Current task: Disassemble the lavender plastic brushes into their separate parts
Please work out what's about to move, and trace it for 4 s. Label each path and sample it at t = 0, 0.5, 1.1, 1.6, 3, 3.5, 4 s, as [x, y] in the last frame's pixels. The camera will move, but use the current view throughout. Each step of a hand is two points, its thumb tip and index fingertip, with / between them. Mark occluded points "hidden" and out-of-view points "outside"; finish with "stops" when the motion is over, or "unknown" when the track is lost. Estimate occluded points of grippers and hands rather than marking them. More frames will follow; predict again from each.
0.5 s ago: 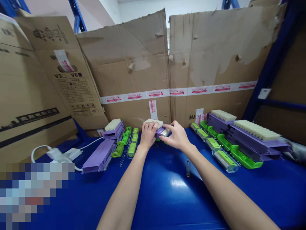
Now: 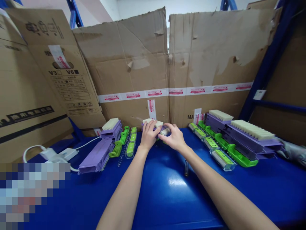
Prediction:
lavender brush body with white bristles: [155, 127] [157, 124] [165, 132] [168, 130] [173, 112] [168, 113] [181, 113]
clear soap cartridge with green insert: [165, 132] [167, 129] [150, 132] hidden [158, 117] [154, 119] [170, 123]
left hand: [157, 131]/[161, 127] [159, 128]/[163, 123] [155, 119]/[154, 122] [157, 121]/[155, 125] [160, 109]/[158, 116] [155, 110]/[154, 118] [175, 129]/[168, 116]
right hand: [159, 135]/[163, 125] [162, 132]/[165, 121] [169, 126]/[174, 120] [172, 121]/[176, 119] [175, 105]/[175, 111] [170, 105]/[170, 111] [182, 105]/[184, 109]

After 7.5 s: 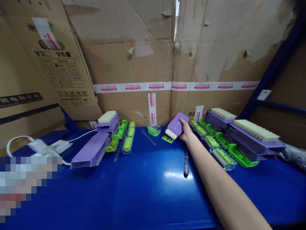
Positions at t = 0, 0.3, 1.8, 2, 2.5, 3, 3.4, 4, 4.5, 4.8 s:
lavender brush body with white bristles: [177, 125] [177, 126] [180, 126] [180, 123] [173, 122] [167, 123] [161, 122] [160, 124] [165, 128] [164, 128]
clear soap cartridge with green insert: [171, 134] [171, 134] [174, 137] [173, 133] [164, 119] [163, 115] [155, 115] [153, 120] [157, 127] [156, 127]
clear-handled screwdriver: [186, 164] [186, 164] [186, 164] [186, 164] [186, 164] [186, 164] [186, 164] [171, 153] [165, 143] [169, 137]
right hand: [179, 118]/[177, 119] [180, 119]/[178, 119] [183, 119]/[179, 120] [183, 120]/[178, 119] [182, 119]/[177, 121] [175, 122]/[172, 123] [174, 126]/[173, 123] [176, 143]/[172, 138] [167, 143]/[167, 144] [178, 136]/[176, 132]

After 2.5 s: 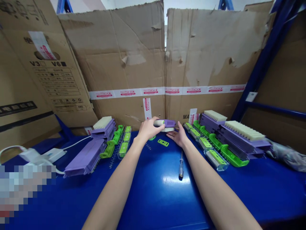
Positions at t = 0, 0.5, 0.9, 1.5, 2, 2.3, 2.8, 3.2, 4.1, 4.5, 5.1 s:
lavender brush body with white bristles: [168, 125] [162, 126] [156, 126] [155, 127] [159, 131] [159, 132] [161, 130] [161, 129] stops
clear soap cartridge with green insert: [159, 123] [158, 119] [151, 119] [149, 124] [152, 131] [152, 131] [151, 130] [152, 132] stops
clear-handled screwdriver: [181, 167] [181, 167] [181, 167] [167, 156] [160, 146] [164, 140] [172, 127] [165, 131] [160, 133] [156, 135] [160, 134]
left hand: [164, 125]/[160, 120] [165, 124]/[155, 119] [160, 126]/[149, 120] [158, 128]/[147, 123] [158, 134]/[152, 130] [157, 133]/[151, 131] [156, 132]/[150, 130] [157, 135]/[152, 133] [155, 134]/[151, 134] [155, 134]/[151, 136] [156, 133]/[152, 136]
right hand: [177, 122]/[173, 124] [170, 126]/[167, 126] [169, 129]/[169, 126] [171, 146]/[167, 141] [162, 146]/[163, 147] [173, 139]/[171, 135] [177, 122]/[174, 124] [169, 130]/[165, 130] [164, 134]/[161, 133] [159, 139]/[158, 133] [161, 137]/[161, 134]

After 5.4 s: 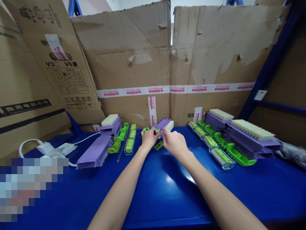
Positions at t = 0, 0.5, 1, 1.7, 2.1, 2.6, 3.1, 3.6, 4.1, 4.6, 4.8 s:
lavender brush body with white bristles: [165, 125] [165, 126] [165, 125] [166, 125] [167, 124] [171, 130] [171, 130] [171, 131] [170, 130] [168, 134] [167, 134]
clear-handled screwdriver: [162, 132] [160, 133] [166, 131] [160, 133] [162, 132] [177, 126] hidden hidden hidden hidden hidden
left hand: [160, 131]/[157, 134] [160, 133]/[158, 134] [161, 132]/[157, 134] [160, 132]/[158, 135] [162, 131]/[160, 134] [161, 132]/[158, 132] [157, 131]/[159, 129] [154, 131]/[157, 129] [151, 131]/[154, 128] stops
right hand: [165, 135]/[164, 133] [165, 139]/[164, 135] [167, 134]/[166, 130] [165, 138]/[164, 135] [167, 135]/[166, 132] [176, 128]/[178, 127] [185, 132]/[186, 132] [180, 130]/[178, 124] [168, 133]/[169, 126] [169, 133]/[169, 131] [170, 132]/[170, 126]

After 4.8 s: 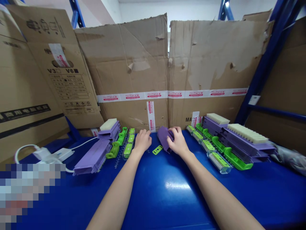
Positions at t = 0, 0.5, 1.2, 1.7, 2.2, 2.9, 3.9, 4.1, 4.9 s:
lavender brush body with white bristles: [165, 138] [171, 133] stops
clear soap cartridge with green insert: hidden hidden [152, 127] [157, 125] [159, 129] [158, 132] stops
left hand: [149, 137]/[151, 134] [149, 136]/[151, 134] [150, 131]/[152, 124] [153, 128]/[159, 122] [155, 133]/[160, 128] [155, 130]/[156, 130] [152, 138]/[148, 128] [153, 140]/[148, 132] [148, 146]/[149, 139]
right hand: [168, 136]/[168, 131] [173, 137]/[175, 127] [166, 140]/[169, 137] [166, 139]/[169, 137] [166, 139]/[169, 137] [167, 138]/[169, 137] [164, 140]/[163, 136] [168, 138]/[169, 133] [165, 139]/[164, 136]

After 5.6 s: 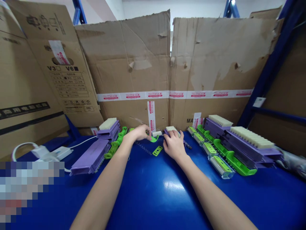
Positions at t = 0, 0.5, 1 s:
green plastic end cap: [153, 138] [118, 173] [99, 174]
left hand: [151, 140]/[150, 137] [118, 180]/[115, 185] [105, 181]/[104, 178]

